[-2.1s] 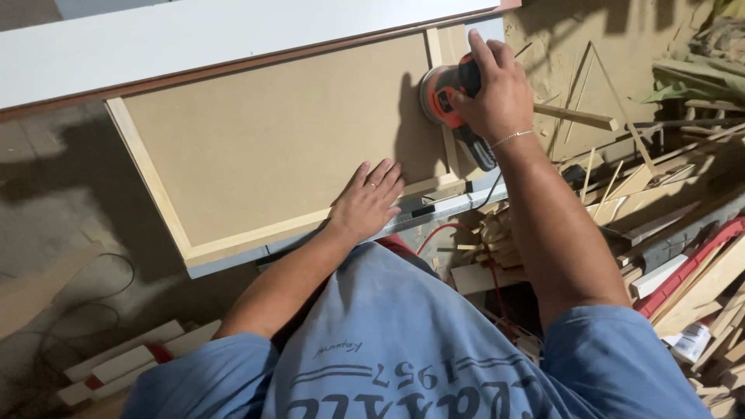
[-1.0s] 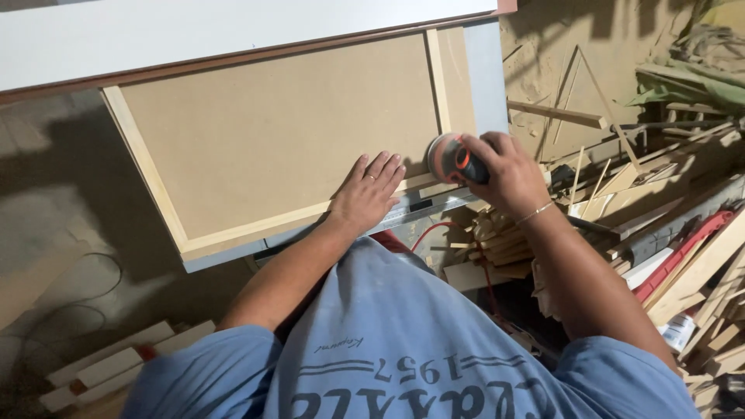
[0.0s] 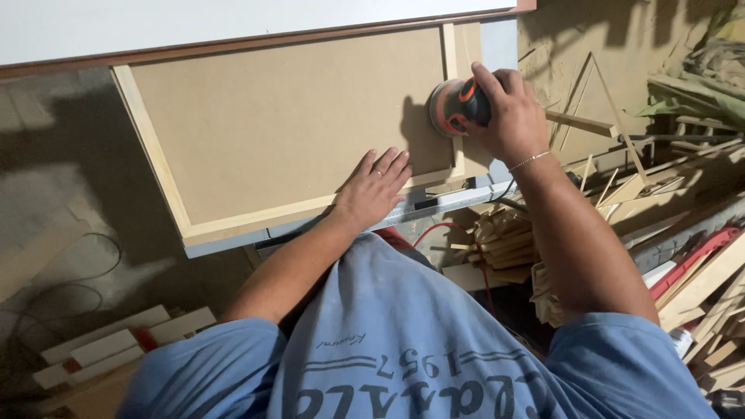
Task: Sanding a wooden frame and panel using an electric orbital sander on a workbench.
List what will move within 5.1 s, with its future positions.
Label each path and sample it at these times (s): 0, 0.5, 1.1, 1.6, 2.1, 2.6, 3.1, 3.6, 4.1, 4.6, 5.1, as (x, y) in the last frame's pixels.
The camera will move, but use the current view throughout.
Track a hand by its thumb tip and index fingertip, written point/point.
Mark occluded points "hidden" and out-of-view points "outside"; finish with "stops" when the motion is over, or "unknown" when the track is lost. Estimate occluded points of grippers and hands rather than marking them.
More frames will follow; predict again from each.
orange and black orbital sander: (459, 106) (460, 102) (466, 133) (467, 160) (467, 128) (461, 95) (465, 100) (472, 148) (472, 172) (467, 135) (468, 105)
right hand: (467, 126)/(475, 68) (472, 123)/(479, 59) (480, 158)/(484, 101) (482, 184)/(482, 135) (476, 150)/(486, 93) (474, 118)/(483, 53) (477, 123)/(484, 62) (480, 170)/(489, 118) (476, 194)/(494, 144) (472, 154)/(492, 96) (471, 126)/(483, 63)

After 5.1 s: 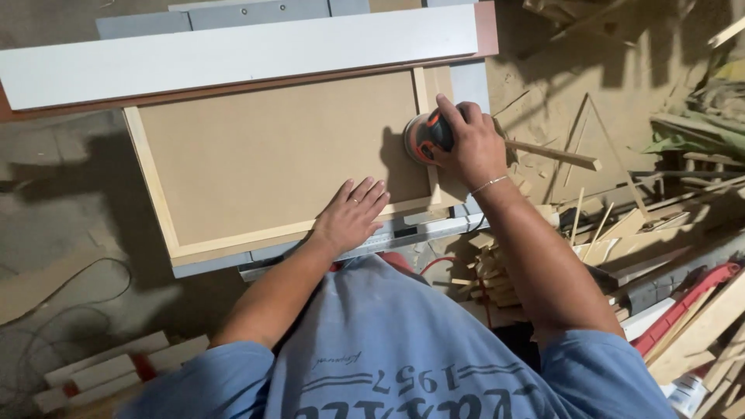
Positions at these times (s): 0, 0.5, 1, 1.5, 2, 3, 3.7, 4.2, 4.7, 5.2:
orange and black orbital sander: (430, 136) (434, 142) (431, 195) (423, 150) (422, 131) (419, 109) (432, 182) (430, 180) (424, 137) (424, 139)
right hand: (434, 155)/(440, 99) (439, 161)/(445, 110) (435, 215)/(448, 169) (423, 162)/(449, 114) (421, 141)/(448, 90) (422, 119)/(441, 66) (437, 203)/(448, 156) (434, 197)/(450, 150) (428, 153)/(447, 98) (430, 157)/(439, 105)

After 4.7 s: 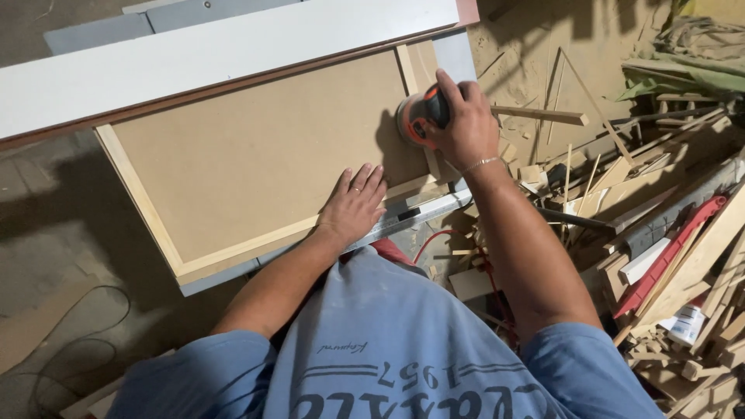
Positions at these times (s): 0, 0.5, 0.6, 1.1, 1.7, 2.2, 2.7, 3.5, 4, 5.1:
orange and black orbital sander: (423, 115) (423, 117) (429, 127) (436, 181) (441, 151) (432, 139) (429, 128) (425, 118) (424, 112) (420, 86)
right hand: (429, 131)/(442, 72) (432, 135)/(435, 80) (437, 146)/(441, 93) (443, 204)/(442, 158) (446, 171)/(464, 118) (440, 159)/(454, 105) (439, 148)/(450, 92) (432, 131)/(445, 76) (430, 123)/(444, 67) (427, 97)/(442, 36)

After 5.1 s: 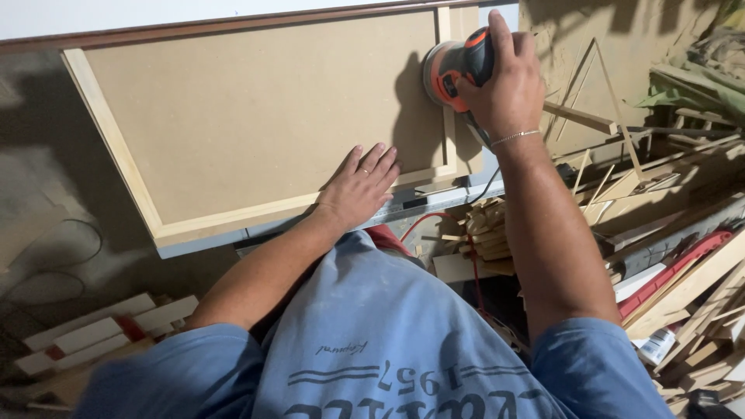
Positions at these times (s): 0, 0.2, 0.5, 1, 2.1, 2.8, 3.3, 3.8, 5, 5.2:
orange and black orbital sander: (458, 70) (458, 60) (456, 50) (455, 49) (457, 44) (451, 53) (459, 126) (464, 119) (470, 117) (468, 111)
long white board with brown edging: (216, 10) (216, 10) (216, 10) (216, 10) (216, 10) (216, 10) (216, 10) (216, 10) outside outside
left hand: (391, 196)/(399, 164) (391, 196)/(398, 164) (390, 196)/(398, 164) (389, 196)/(397, 166) (388, 197)/(397, 168) (391, 195)/(399, 167) (392, 194)/(400, 163) (400, 189)/(401, 150) (303, 13)/outside (368, 117)/(365, 112)
right hand: (463, 84)/(497, 15) (466, 75)/(496, 5) (467, 65)/(490, 5) (466, 65)/(492, 1) (460, 56)/outside (459, 70)/(478, 8) (464, 153)/(484, 91) (467, 146)/(493, 83) (475, 147)/(495, 88) (471, 142)/(493, 81)

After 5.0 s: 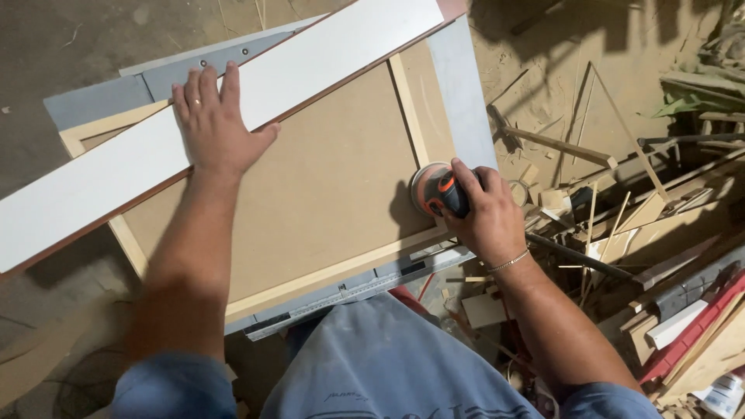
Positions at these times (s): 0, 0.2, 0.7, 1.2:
orange and black orbital sander: (439, 191) (436, 185) (418, 149) (409, 117)
long white board with brown edging: (227, 107) (210, 121) stops
left hand: (276, 126)/(231, 64) (349, 198)/(347, 192) (396, 239)/(391, 242) (402, 243)/(397, 242)
right hand: (450, 217)/(456, 163) (445, 213)/(453, 157) (428, 171)/(438, 109) (413, 133)/(429, 67)

